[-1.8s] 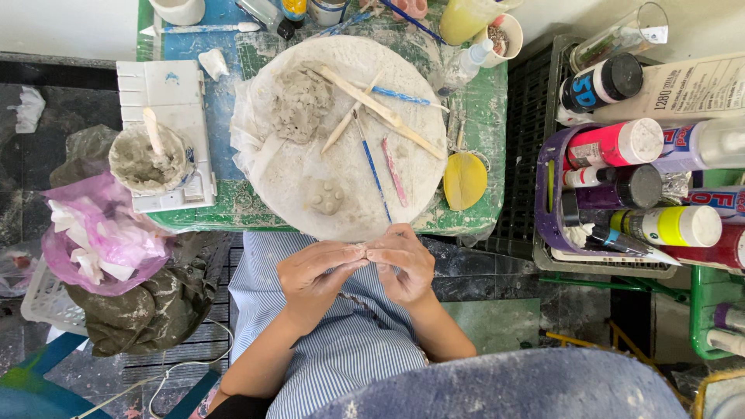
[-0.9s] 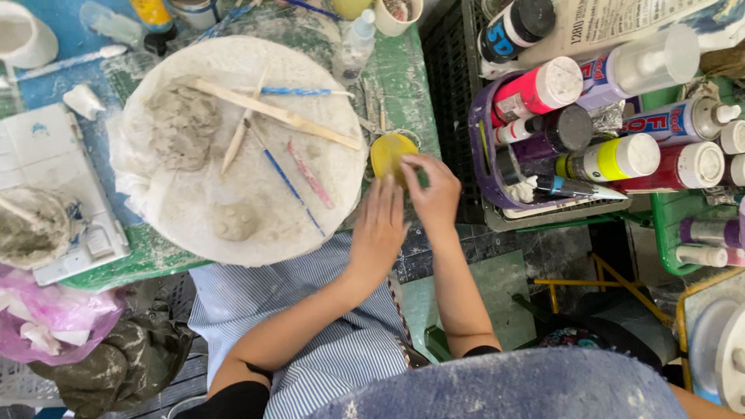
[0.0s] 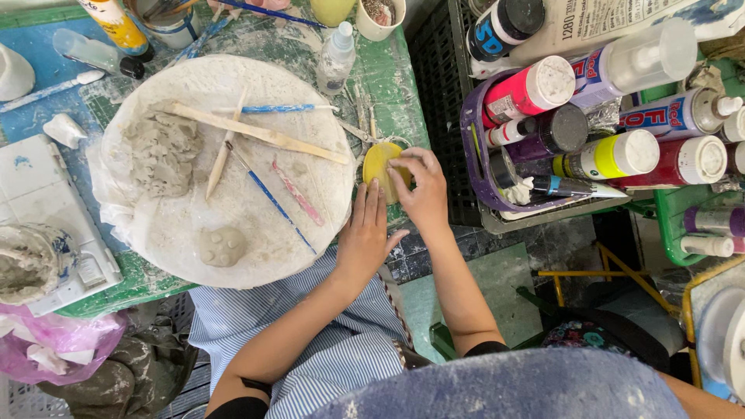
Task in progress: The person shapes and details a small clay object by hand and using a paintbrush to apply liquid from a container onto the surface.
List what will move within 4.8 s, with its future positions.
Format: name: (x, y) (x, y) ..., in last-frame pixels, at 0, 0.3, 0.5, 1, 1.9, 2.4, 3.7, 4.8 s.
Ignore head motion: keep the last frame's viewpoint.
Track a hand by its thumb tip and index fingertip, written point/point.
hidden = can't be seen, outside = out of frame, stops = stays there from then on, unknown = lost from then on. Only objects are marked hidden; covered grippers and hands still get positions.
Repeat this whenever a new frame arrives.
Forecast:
tiny clay piece: (390, 166) (388, 171) (388, 170) (383, 171) (390, 167) (382, 199) (302, 267) (307, 297)
left hand: (407, 233)/(379, 193) (406, 233)/(378, 191) (406, 231)/(379, 193) (404, 232)/(377, 192) (402, 231)/(378, 191) (410, 274)/(406, 242) (294, 291)/(279, 287) (305, 326)/(291, 316)
right hand: (391, 171)/(394, 162) (390, 176)/(392, 166) (392, 178)/(395, 166) (385, 175)/(389, 167) (392, 178)/(394, 162) (385, 203)/(389, 192) (311, 254)/(308, 251) (316, 286)/(313, 281)

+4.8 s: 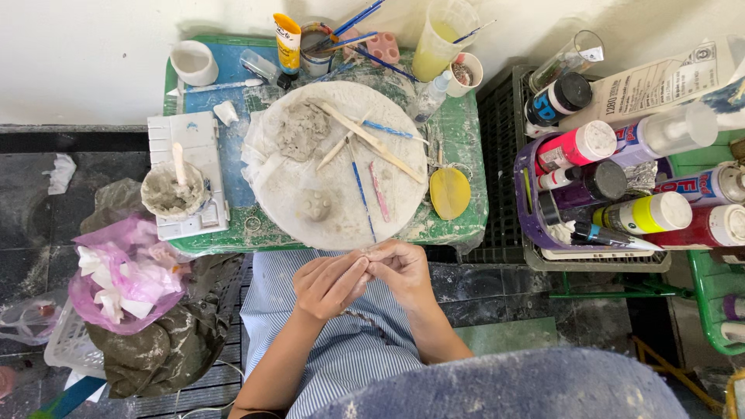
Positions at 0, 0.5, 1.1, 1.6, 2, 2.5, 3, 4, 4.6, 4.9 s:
left hand: (370, 273)/(363, 260) (373, 270)/(354, 244) (372, 267)/(364, 254) (369, 271)/(359, 259) (370, 266)/(355, 250) (364, 261)/(358, 250) (366, 267)/(361, 254) (364, 267)/(360, 258) (365, 267)/(355, 257) (366, 264)/(355, 251)

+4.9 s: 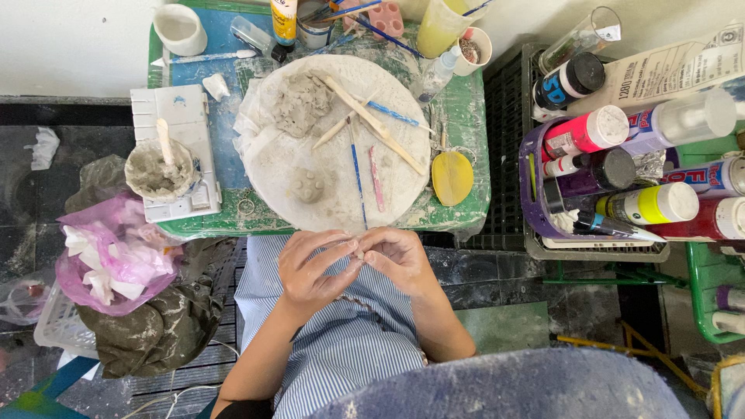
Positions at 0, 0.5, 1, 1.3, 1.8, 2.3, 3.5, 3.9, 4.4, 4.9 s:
tiny clay piece: (360, 253) (359, 249) (363, 245) (365, 241) (357, 248) (352, 234) (364, 231) (357, 239) (360, 240) (361, 245)
left hand: (364, 256)/(352, 243) (363, 261)/(356, 249) (364, 258)/(356, 247) (363, 255)/(358, 245) (355, 257)/(350, 246) (349, 244)/(348, 233) (363, 243)/(353, 232) (360, 258)/(348, 243) (358, 249)/(356, 238) (351, 250)/(365, 245)
right hand: (369, 255)/(361, 248) (367, 250)/(361, 244) (370, 246)/(363, 241) (372, 241)/(365, 236) (362, 251)/(362, 234) (359, 240)/(359, 229) (370, 234)/(368, 223) (366, 242)/(365, 234) (358, 248)/(367, 232) (362, 254)/(364, 237)

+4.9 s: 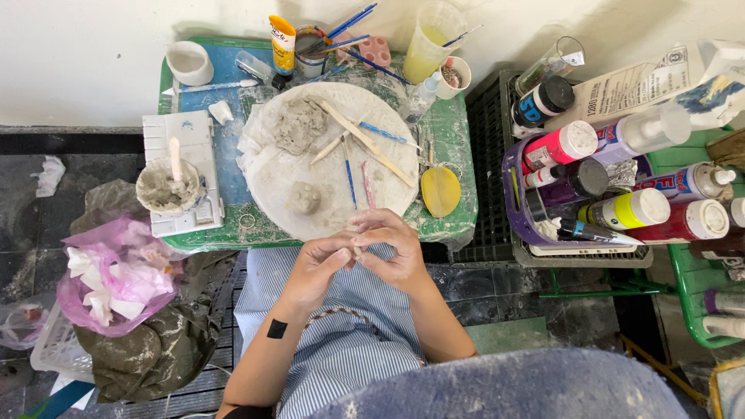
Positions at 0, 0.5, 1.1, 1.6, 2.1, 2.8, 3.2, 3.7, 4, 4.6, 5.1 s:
tiny clay piece: (356, 248) (353, 245) (314, 206) (306, 190) (304, 190) (311, 187) hidden hidden hidden hidden hidden
small dome-shaped clay figure: (304, 198) (304, 198) (304, 198) (304, 198) (304, 198) (304, 198) (304, 198) (304, 199) (304, 199) (307, 202) (321, 206)
left hand: (347, 253)/(360, 248) (350, 251)/(358, 243) (312, 218)/(302, 207) (285, 215)/(280, 198) (296, 214)/(288, 197) (292, 212)/(283, 194) (295, 207)/(290, 190) (305, 204)/(303, 191) (303, 207)/(304, 194) (289, 212)/(290, 196) (297, 222)/(289, 207)
right hand: (357, 256)/(359, 239) (356, 254)/(357, 235) (323, 211)/(318, 200) (315, 195)/(311, 186) (312, 197)/(309, 188) (319, 194)/(314, 181) (329, 186)/(316, 176) (363, 193)/(360, 176) (368, 191)/(368, 172) (336, 202)/(330, 190) (341, 203)/(336, 190)

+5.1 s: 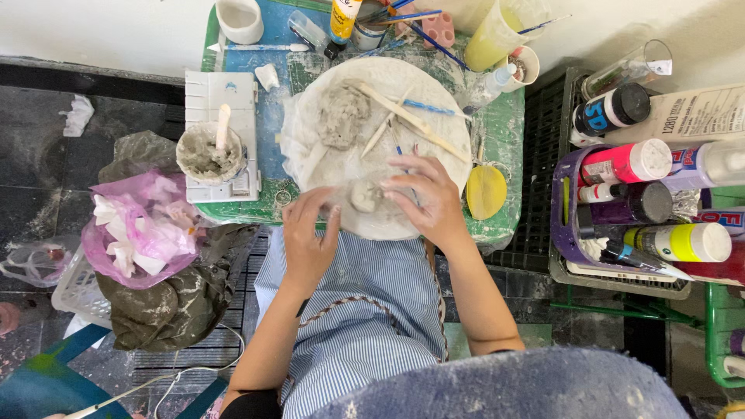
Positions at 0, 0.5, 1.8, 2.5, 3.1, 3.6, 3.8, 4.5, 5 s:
small dome-shaped clay figure: (365, 196) (390, 202) stops
left hand: (338, 208)/(331, 191) (365, 209)/(377, 192) (372, 211)/(376, 193) (364, 207)/(368, 190) (364, 208)/(367, 190) (366, 209)/(368, 190) (366, 209)/(369, 189) (377, 222)/(382, 200) (381, 226)/(385, 202)
right hand: (387, 195)/(385, 181) (416, 207)/(401, 195) (401, 208)/(403, 197) (402, 205)/(392, 197) (400, 210)/(389, 197) (396, 208)/(403, 194) (395, 206)/(401, 197) (414, 208)/(396, 197) (420, 208)/(405, 195)

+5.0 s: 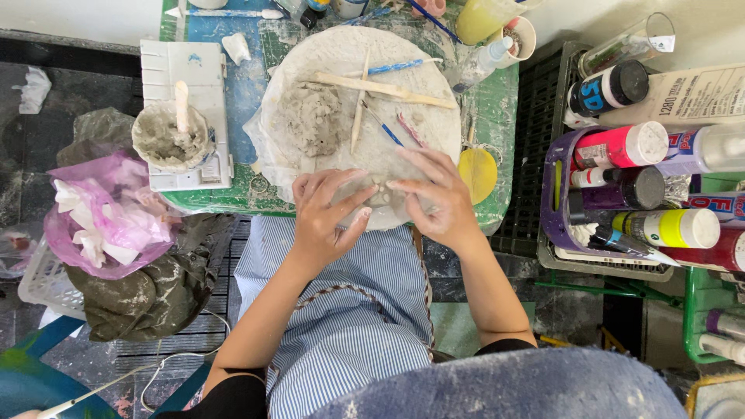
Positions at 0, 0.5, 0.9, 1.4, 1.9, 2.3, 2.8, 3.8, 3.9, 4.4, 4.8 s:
small dome-shaped clay figure: (376, 192) (376, 192) (376, 192) (376, 192) (379, 191) (381, 189) (381, 189) (381, 189) (381, 189) (381, 189) (345, 187)
left hand: (368, 215)/(371, 190) (369, 214)/(370, 193) (366, 211)/(368, 190) (353, 213)/(361, 185) (345, 208)/(355, 187) (347, 208)/(358, 187) (353, 209)/(361, 187) (350, 207)/(360, 184) (350, 207)/(359, 184) (349, 207)/(359, 185) (304, 177)/(299, 153)
right hand: (409, 195)/(393, 182) (403, 207)/(387, 189) (401, 204)/(391, 186) (403, 202)/(383, 190) (408, 195)/(392, 183) (407, 195)/(394, 186) (393, 197)/(394, 182) (394, 199)/(393, 184) (390, 199)/(389, 184) (400, 197)/(397, 180) (421, 180)/(416, 173)

